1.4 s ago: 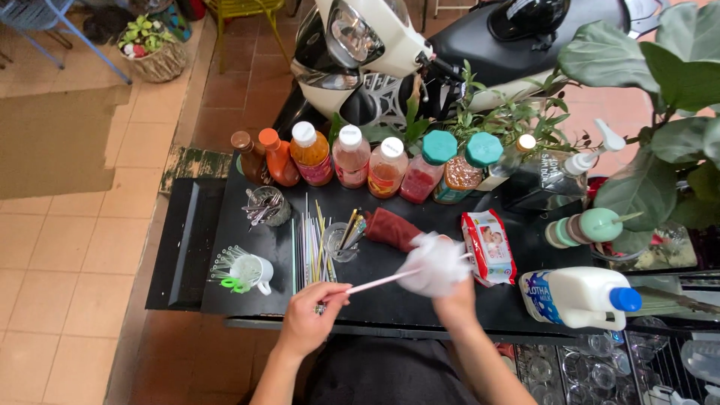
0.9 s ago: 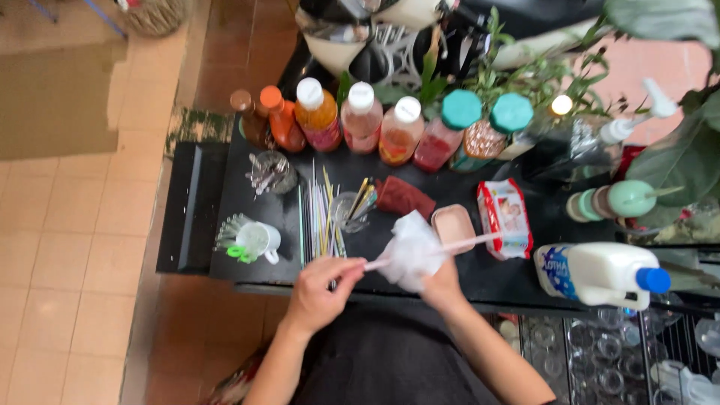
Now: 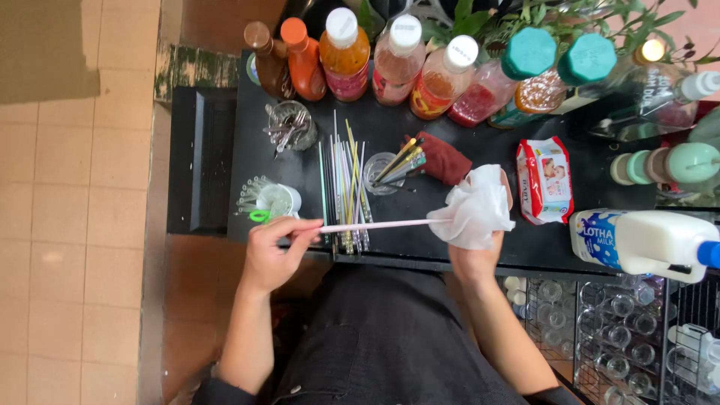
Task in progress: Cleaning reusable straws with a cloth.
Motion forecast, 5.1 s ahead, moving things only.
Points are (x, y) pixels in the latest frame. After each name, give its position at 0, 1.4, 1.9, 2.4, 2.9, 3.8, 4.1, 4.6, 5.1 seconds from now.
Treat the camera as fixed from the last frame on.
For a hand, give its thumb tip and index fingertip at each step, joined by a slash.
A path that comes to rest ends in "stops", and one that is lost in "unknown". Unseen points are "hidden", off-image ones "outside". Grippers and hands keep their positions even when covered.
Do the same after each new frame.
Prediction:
white cloth wipe: (472, 209) (448, 220) (472, 209) (537, 201) (564, 194) (411, 209) (483, 193) (485, 190) (501, 186)
pink straw-like stick: (394, 224) (467, 226) (429, 225) (434, 221) (457, 224) (435, 209) (381, 215) (389, 214) (428, 212)
left hand: (313, 230)/(318, 219) (400, 250)/(401, 242) (367, 246)/(370, 238) (369, 234)/(373, 225) (398, 243)/(401, 232) (377, 245)/(377, 234) (315, 225)/(318, 220) (318, 226)/(319, 220) (375, 228)/(375, 225)
right hand: (466, 210)/(479, 183) (442, 224)/(440, 205) (462, 212)/(468, 191) (535, 201)/(537, 178) (576, 191)/(567, 172) (414, 204)/(415, 183) (480, 188)/(469, 176) (503, 186)/(490, 167) (492, 194)/(493, 181)

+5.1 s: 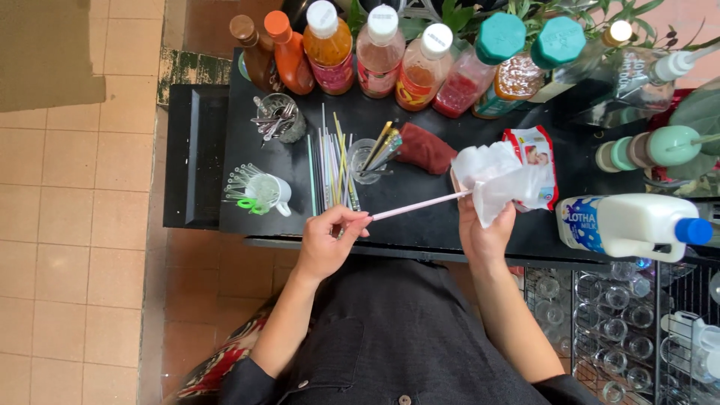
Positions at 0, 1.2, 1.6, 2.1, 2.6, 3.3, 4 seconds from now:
white cloth wipe: (495, 180) (429, 192) (393, 196) (490, 171) (499, 160) (460, 163) (455, 185)
pink straw-like stick: (419, 205) (447, 207) (420, 204) (411, 216) (424, 208) (332, 190) (345, 175)
left hand: (365, 221)/(366, 218) (375, 226)/(376, 224) (351, 241)/(349, 240) (350, 242)/(345, 240) (366, 231)/(367, 230) (328, 233)/(322, 228) (377, 142)/(375, 118)
right hand: (485, 189)/(487, 175) (427, 214)/(425, 184) (388, 212)/(387, 194) (491, 183)/(492, 157) (502, 170)/(501, 146) (448, 183)/(452, 163) (445, 207)/(446, 189)

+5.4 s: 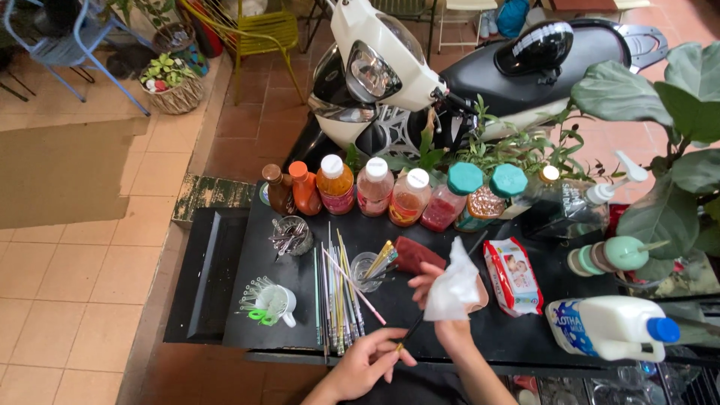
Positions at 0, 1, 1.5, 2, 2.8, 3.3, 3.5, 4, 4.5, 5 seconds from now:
white cloth wipe: (452, 287) (520, 279) (450, 322) (442, 326) (450, 297) (430, 328) (424, 326) (427, 319) (457, 274) (448, 294)
black straw-like stick with gold end: (423, 315) (476, 301) (442, 329) (435, 335) (424, 325) (432, 271) (430, 281) (421, 283) (444, 284) (438, 318)
left hand: (395, 350)/(403, 334) (442, 330)/(449, 324) (423, 341)/(421, 336) (415, 338)/(417, 333) (409, 330)/(412, 328) (419, 327)/(413, 319) (407, 327)/(406, 319) (403, 315)/(395, 321) (421, 318)/(419, 327) (422, 328)/(423, 327)
right hand: (437, 287)/(424, 267) (500, 286)/(488, 277) (443, 342)/(431, 325) (448, 347)/(427, 328) (451, 318)/(441, 307) (436, 337)/(422, 308) (473, 304)/(465, 272) (441, 312)/(430, 315) (509, 311)/(448, 276) (450, 316)/(447, 311)

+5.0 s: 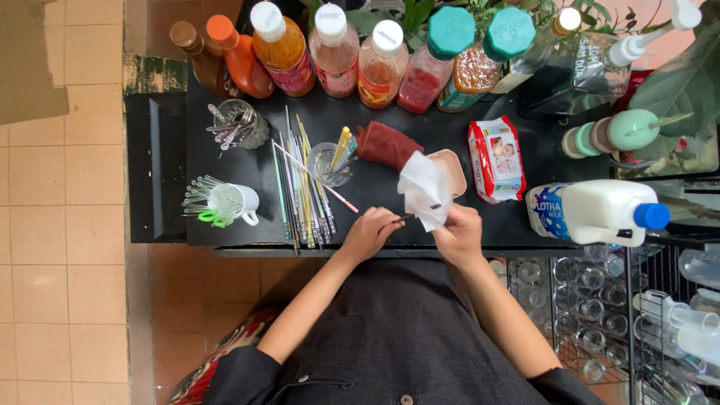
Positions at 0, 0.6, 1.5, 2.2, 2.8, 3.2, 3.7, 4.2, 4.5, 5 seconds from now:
white cloth wipe: (425, 190) (407, 214) (401, 207) (396, 208) (402, 223) (417, 226) (418, 236) (420, 221) (408, 224) (414, 220)
black straw-like stick with gold end: (416, 213) (410, 227) (400, 224) (403, 224) (412, 252) (400, 227) (394, 229) (397, 226) (408, 229) (408, 232)
left hand: (398, 224)/(399, 222) (394, 221)/(394, 216) (385, 224)/(386, 219) (387, 226)/(390, 219) (392, 227)/(389, 221) (391, 225)/(387, 221) (388, 228)/(384, 224) (391, 227)/(392, 221) stops
right hand: (426, 214)/(423, 209) (420, 232)/(414, 227) (402, 227)/(397, 216) (406, 231)/(399, 220) (407, 243)/(399, 235) (406, 242)/(406, 230) (409, 248)/(411, 241) (412, 238)/(413, 229) (404, 236)/(403, 229) (407, 237)/(409, 231)

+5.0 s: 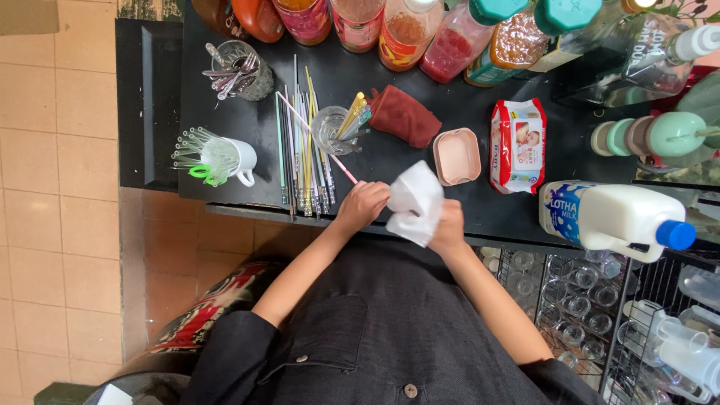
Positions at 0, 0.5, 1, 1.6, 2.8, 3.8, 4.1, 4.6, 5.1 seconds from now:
white cloth wipe: (414, 202) (454, 208) (411, 207) (416, 181) (438, 147) (448, 175) (439, 180) (464, 129) (425, 194)
black straw-like stick with gold end: (405, 210) (415, 203) (415, 217) (411, 188) (309, 171) (303, 164) stops
black straw-like stick: hidden hidden hidden hidden (372, 127) (355, 133) (312, 158) (408, 168) (442, 189)
left hand: (388, 201)/(388, 198) (395, 200)/(400, 192) (389, 203)/(389, 201) (370, 199)/(373, 189) (295, 218)/(302, 215) (376, 137)/(370, 122) (272, 181)/(268, 173) (354, 196)/(356, 193) (401, 203)/(406, 195)
right hand: (404, 220)/(407, 213) (427, 218)/(438, 205) (405, 227)/(399, 213) (400, 198)/(405, 180) (423, 160)/(431, 137) (440, 194)/(436, 178) (433, 193)/(427, 173) (448, 148)/(452, 132) (419, 206)/(417, 204)

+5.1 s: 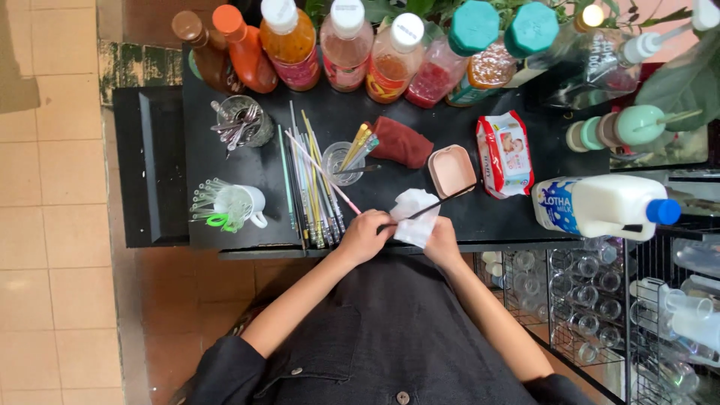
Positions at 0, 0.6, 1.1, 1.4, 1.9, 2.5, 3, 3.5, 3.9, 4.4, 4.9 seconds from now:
white cloth wipe: (414, 216) (417, 214) (417, 205) (435, 200) (399, 221) (402, 210) (407, 210) (407, 212) (424, 210) (408, 211) (402, 208)
black straw-like stick: (428, 208) (417, 221) (404, 209) (405, 214) (400, 236) (406, 214) (398, 216) stops
left hand: (395, 228)/(397, 220) (403, 217)/(404, 209) (392, 219)/(390, 213) (390, 223)/(387, 218) (389, 223)/(381, 219) (388, 217)/(386, 214) (387, 219)/(386, 215) (383, 216)/(385, 209) (390, 214)/(389, 210) (393, 219)/(387, 213) (387, 216)/(384, 213)
right hand: (411, 228)/(409, 227) (419, 223)/(413, 214) (413, 217)/(413, 211) (428, 213)/(422, 203) (404, 235)/(393, 229) (398, 222)/(393, 214) (404, 221)/(400, 213) (402, 219)/(402, 207) (410, 219)/(412, 205) (408, 225)/(406, 219) (404, 220)/(400, 213)

